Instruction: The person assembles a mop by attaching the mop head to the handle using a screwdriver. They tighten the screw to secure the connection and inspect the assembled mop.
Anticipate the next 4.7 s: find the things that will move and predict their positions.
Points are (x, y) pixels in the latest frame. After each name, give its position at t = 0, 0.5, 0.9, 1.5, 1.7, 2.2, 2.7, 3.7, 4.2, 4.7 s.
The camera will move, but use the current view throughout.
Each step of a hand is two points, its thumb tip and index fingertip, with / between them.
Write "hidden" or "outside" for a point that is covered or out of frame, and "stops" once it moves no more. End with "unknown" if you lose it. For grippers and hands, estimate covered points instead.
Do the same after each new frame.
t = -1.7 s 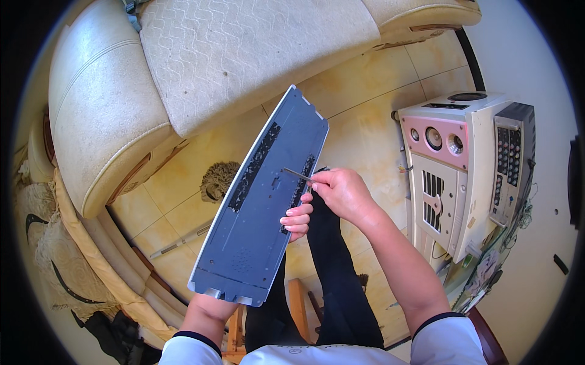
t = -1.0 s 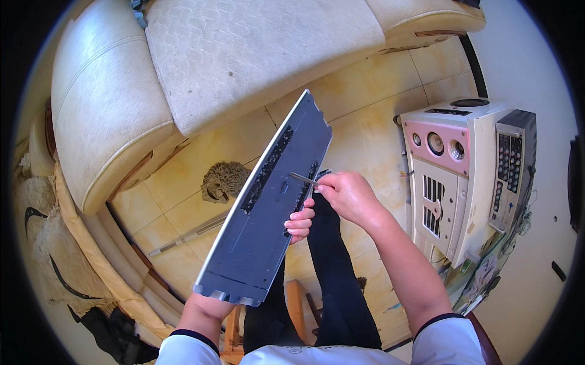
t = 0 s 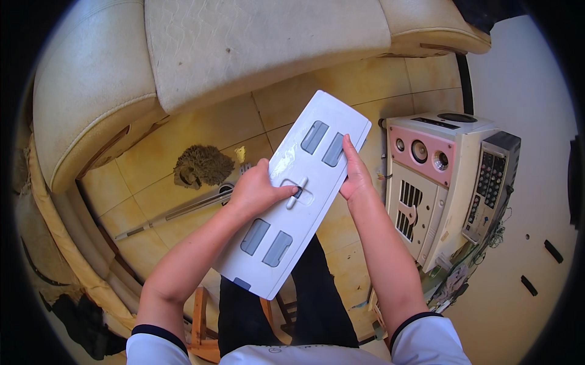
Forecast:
flat white and grey mop head plate: (298, 190) (294, 192) (298, 170) (298, 168) (296, 172) (281, 172) (271, 190) (265, 191) (264, 206) (197, 179)
green-handled screwdriver: hidden hidden hidden hidden hidden (353, 204) (355, 165) (338, 177) (305, 148) (310, 145)
left hand: (294, 189)/(268, 176) (289, 183)/(267, 175) (248, 160)/(235, 162) (203, 172)/(221, 177) (208, 172)/(226, 178) (193, 172)/(206, 188) (188, 166)/(192, 188) (182, 171)/(191, 187) (203, 219)/(206, 216) (187, 226)/(180, 219)
right hand: (342, 136)/(329, 141) (332, 136)/(323, 141) (363, 137)/(352, 134) (370, 166)/(363, 150) (359, 175)/(361, 157) (377, 174)/(367, 176) (351, 168)/(346, 172) (335, 164)/(328, 169) (305, 150)/(303, 157) (316, 150)/(325, 148)

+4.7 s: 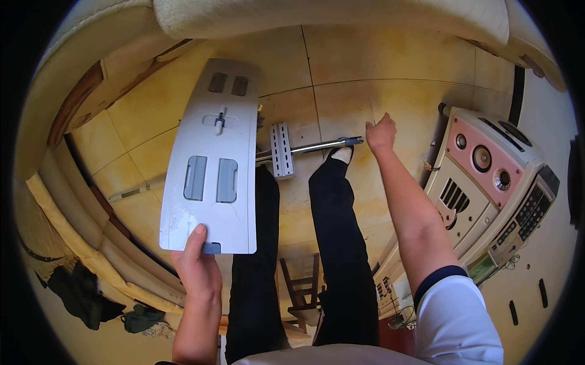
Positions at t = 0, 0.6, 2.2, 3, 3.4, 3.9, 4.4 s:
flat white and grey mop head plate: (216, 146) (222, 157) (158, 259) (202, 187) (207, 176) (209, 172) (205, 167)
metal mop handle with wringer: (265, 156) (272, 156) hidden (328, 295) (304, 237) (298, 226) (297, 223)
left hand: (197, 226)/(185, 207) (197, 230)/(196, 210) (172, 308)/(163, 281) (179, 256)/(170, 234) (176, 243)/(170, 223) (175, 240)/(168, 220) (163, 232)/(160, 216)
right hand: (372, 121)/(383, 121) (341, 131)/(337, 134) unknown

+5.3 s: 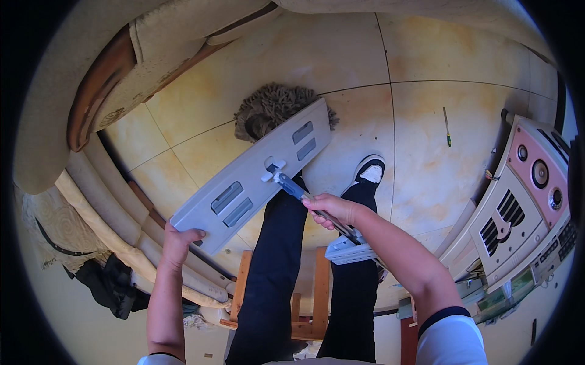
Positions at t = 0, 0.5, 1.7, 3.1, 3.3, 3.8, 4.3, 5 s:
flat white and grey mop head plate: (259, 173) (261, 176) (260, 175) (266, 176) (268, 177) (280, 185) (288, 185) (286, 177)
metal mop handle with wringer: (358, 245) (362, 245) (365, 249) (370, 248) (371, 245) (374, 248) (366, 257) (358, 248)
left hand: (201, 232)/(199, 217) (201, 235)/(198, 219) (193, 227)/(191, 208) (198, 225)/(195, 209) (201, 231)/(199, 213) (220, 246)/(219, 229) (236, 252)/(231, 229) (232, 206)/(236, 207)
right hand: (302, 200)/(316, 213) (305, 201)/(319, 214) (304, 203)/(317, 213) (312, 195)/(325, 210) (315, 194)/(327, 209) (325, 201)/(334, 212) (306, 181)/(312, 187) (299, 176)/(302, 177)

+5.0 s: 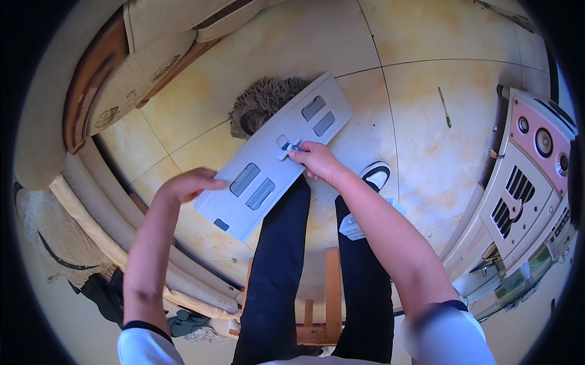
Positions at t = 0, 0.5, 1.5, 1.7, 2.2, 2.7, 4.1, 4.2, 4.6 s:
flat white and grey mop head plate: (277, 155) (291, 137) (273, 152) (276, 151) (271, 147) (271, 146) (275, 147) (277, 147) (291, 157)
metal mop handle with wringer: (356, 226) (400, 217) (417, 245) (417, 246) (400, 230) (398, 227) (393, 229) (395, 230) (405, 240)
left hand: (224, 182)/(231, 187) (257, 163)/(240, 165) (236, 161)/(216, 164) (236, 161)/(216, 163) (233, 151)/(210, 147) (230, 150)/(212, 153) (234, 168)/(208, 163) (236, 172)/(209, 165) (249, 203)/(228, 190)
right hand: (290, 154)/(295, 158) (301, 139)/(319, 118) (287, 147)/(292, 134) (288, 146)/(293, 134) (286, 138)/(286, 136) (284, 141)/(288, 140) (284, 150)/(289, 160) (284, 149)/(288, 163) (296, 156)/(302, 174)

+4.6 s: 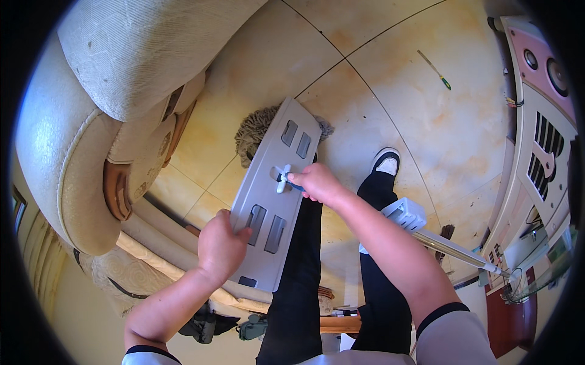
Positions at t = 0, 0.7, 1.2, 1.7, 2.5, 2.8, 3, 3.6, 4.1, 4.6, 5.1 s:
flat white and grey mop head plate: (276, 185) (290, 189) (303, 191) (304, 194) (281, 195) (269, 225) (253, 221) (272, 234) (283, 225) (296, 224) (317, 238)
metal mop handle with wringer: (416, 230) (434, 228) (442, 233) (437, 238) (415, 236) (434, 267) (452, 282) (409, 320) (403, 322) (405, 323) (420, 324)
left hand: (249, 233)/(233, 226) (279, 233)/(275, 222) (300, 239)/(289, 227) (297, 244)/(291, 236) (257, 253)/(248, 242) (237, 291)/(233, 275) (225, 297)/(222, 280) (229, 305)/(229, 292) (263, 320)/(262, 297) (274, 326)/(274, 306) (272, 322)/(270, 309)
right hand: (289, 177)/(302, 190) (302, 181)/(317, 191) (313, 183)/(328, 191) (307, 188)/(322, 203) (284, 193)/(298, 207) (283, 236)/(301, 254) (304, 260)/(323, 273) (288, 293)/(307, 285) (284, 280)/(302, 269) (305, 280)/(319, 264) (321, 286)/(339, 276)

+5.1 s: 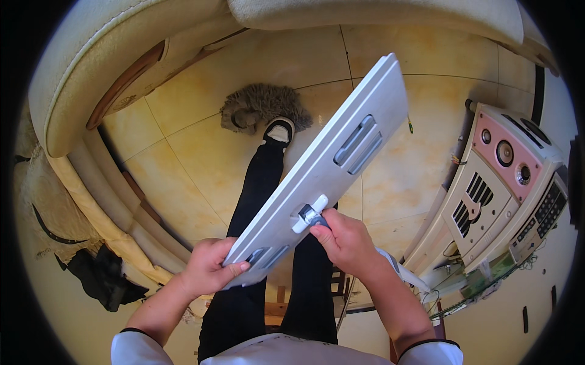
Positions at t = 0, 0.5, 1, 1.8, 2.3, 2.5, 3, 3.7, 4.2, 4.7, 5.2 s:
flat white and grey mop head plate: (313, 190) (286, 222) (302, 212) (292, 208) (282, 194) (285, 193) (289, 191) stops
metal mop handle with wringer: (391, 265) (391, 272) (388, 270) (379, 256) (381, 255) (380, 254) stops
left hand: (247, 268)/(248, 253) (272, 226)/(285, 204) (285, 230)/(306, 206) (284, 226)/(292, 198) (269, 213)/(272, 186) (271, 214)/(277, 184) (271, 214)/(281, 181) (268, 218)/(283, 182) (267, 220)/(284, 183) (268, 219)/(284, 181) (266, 221)/(280, 185)
right hand: (311, 229)/(323, 226) (307, 228)/(319, 226) (307, 231)/(317, 227) (300, 211)/(309, 209) (302, 217)/(309, 206) (303, 218)/(306, 200) (306, 217)/(307, 194) (305, 215)/(307, 196) stops

